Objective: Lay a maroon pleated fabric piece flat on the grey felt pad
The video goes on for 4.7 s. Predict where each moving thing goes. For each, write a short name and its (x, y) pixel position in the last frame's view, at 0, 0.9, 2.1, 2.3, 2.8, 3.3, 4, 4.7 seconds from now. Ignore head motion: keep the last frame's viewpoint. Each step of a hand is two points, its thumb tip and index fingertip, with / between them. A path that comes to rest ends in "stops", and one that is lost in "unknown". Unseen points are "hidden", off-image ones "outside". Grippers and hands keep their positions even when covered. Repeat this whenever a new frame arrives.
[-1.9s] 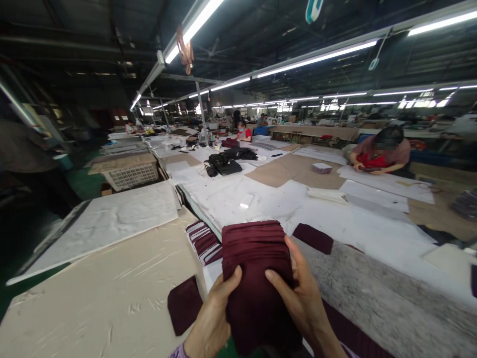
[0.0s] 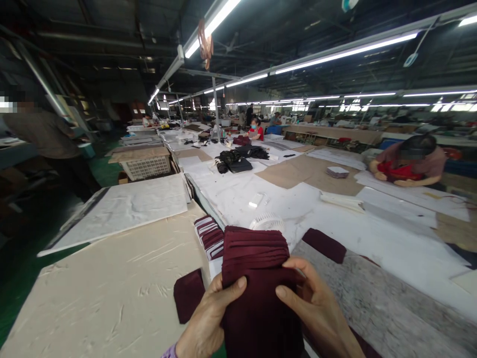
left hand: (249, 277)/(249, 269) (248, 280)/(248, 272) (250, 277)/(251, 271) (240, 265)/(246, 265) (228, 257)/(247, 249) (225, 257)/(252, 255) (248, 274)/(248, 265) (248, 280)/(248, 269)
right hand: (276, 282)/(279, 269) (268, 282)/(260, 269) (271, 281)/(266, 264) (272, 278)/(267, 262) (274, 279)/(265, 272) (272, 272)/(262, 267) (269, 271)/(267, 263) (272, 275)/(268, 265)

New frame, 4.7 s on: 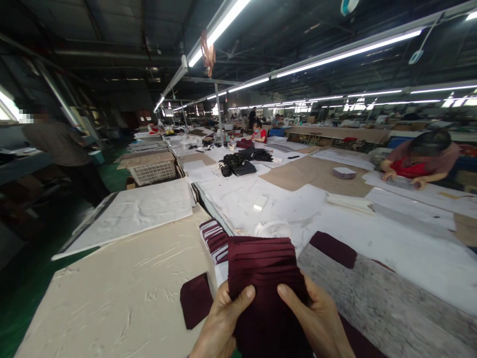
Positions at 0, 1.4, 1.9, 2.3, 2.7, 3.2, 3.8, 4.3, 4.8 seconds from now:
stack of maroon fabric pieces: (267, 298) (247, 281) (261, 296) (263, 296) (261, 298) (261, 301) (262, 303) (264, 301) (260, 305)
left hand: (254, 285)/(254, 274) (216, 250)/(225, 244) (230, 260)/(245, 248) (229, 261)/(246, 251) (250, 310)/(246, 266) (251, 289)/(251, 269) (232, 269)/(242, 265) (228, 267)/(244, 257) (249, 297)/(249, 277)

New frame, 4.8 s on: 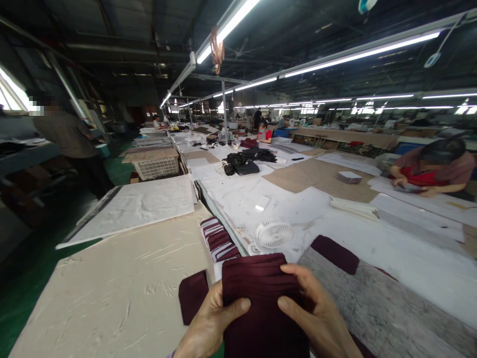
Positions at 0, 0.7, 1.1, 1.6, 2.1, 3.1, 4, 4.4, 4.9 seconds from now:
left hand: (251, 298)/(251, 278) (225, 257)/(243, 247) (226, 265)/(243, 254) (255, 301)/(253, 274) (254, 306)/(255, 282) (214, 259)/(240, 253) (224, 273)/(241, 258) (263, 302)/(260, 273) (250, 301)/(255, 286)
right hand: (279, 293)/(281, 268) (274, 286)/(266, 278) (272, 284)/(267, 268) (270, 289)/(268, 272) (274, 298)/(274, 273) (280, 292)/(271, 272) (272, 283)/(264, 277) (272, 281)/(272, 278) (276, 294)/(278, 265)

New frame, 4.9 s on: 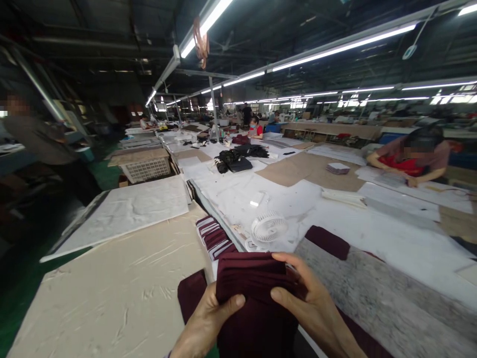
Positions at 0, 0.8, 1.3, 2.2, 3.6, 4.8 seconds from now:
stack of maroon fabric pieces: (256, 305) (254, 315) (258, 294) (257, 297) (250, 291) (261, 290)
left hand: (246, 296)/(251, 281) (245, 308)/(255, 289) (247, 283)/(251, 272) (229, 260)/(237, 262) (221, 248)/(231, 243) (214, 267)/(234, 256)
right hand: (271, 286)/(272, 258) (276, 301)/(276, 286) (273, 283)/(265, 264) (273, 291)/(263, 284) unknown

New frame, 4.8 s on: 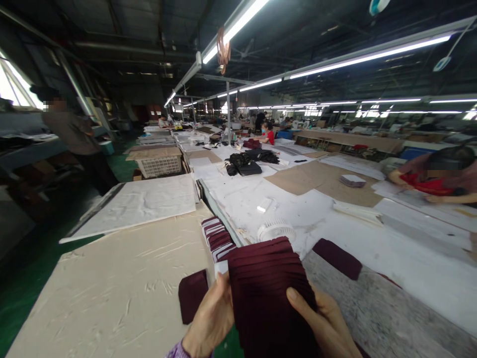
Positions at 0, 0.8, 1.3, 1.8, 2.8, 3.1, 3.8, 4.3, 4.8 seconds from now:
stack of maroon fabric pieces: (270, 299) (271, 306) (268, 313) (262, 329) (248, 315) (247, 317) (267, 337) (272, 331) (259, 322)
left hand: (223, 269)/(243, 260) (235, 295)/(252, 276) (255, 302)/(256, 291) (252, 308)/(263, 295) (232, 294)/(234, 277) (231, 298)/(231, 278) (256, 315)/(269, 303) (258, 320)/(263, 325) (247, 310)/(250, 318)
right hand: (288, 285)/(273, 280) (289, 294)/(276, 269) (305, 294)/(286, 285) (287, 289)/(281, 297) (296, 279)/(301, 298) (296, 282)/(290, 274) (272, 299)/(267, 301) (276, 290)/(291, 306) (293, 295)/(305, 315)

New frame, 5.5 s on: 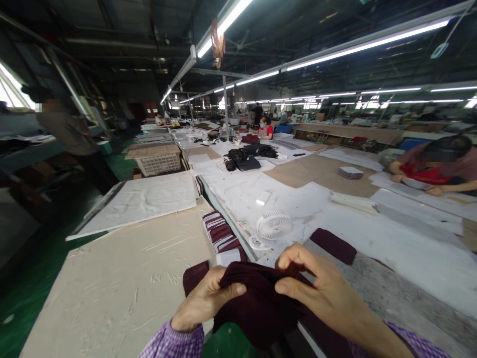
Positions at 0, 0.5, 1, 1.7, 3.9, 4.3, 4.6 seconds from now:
stack of maroon fabric pieces: (257, 304) (257, 314) (255, 319) (249, 308) hidden outside outside
left hand: (246, 287)/(254, 285) (247, 297)/(259, 291) (246, 300)/(257, 292) (245, 293)/(256, 283) unknown
right hand: (276, 276)/(285, 279) (265, 283)/(268, 280) (261, 286)/(264, 286) (259, 290)/(258, 277) unknown

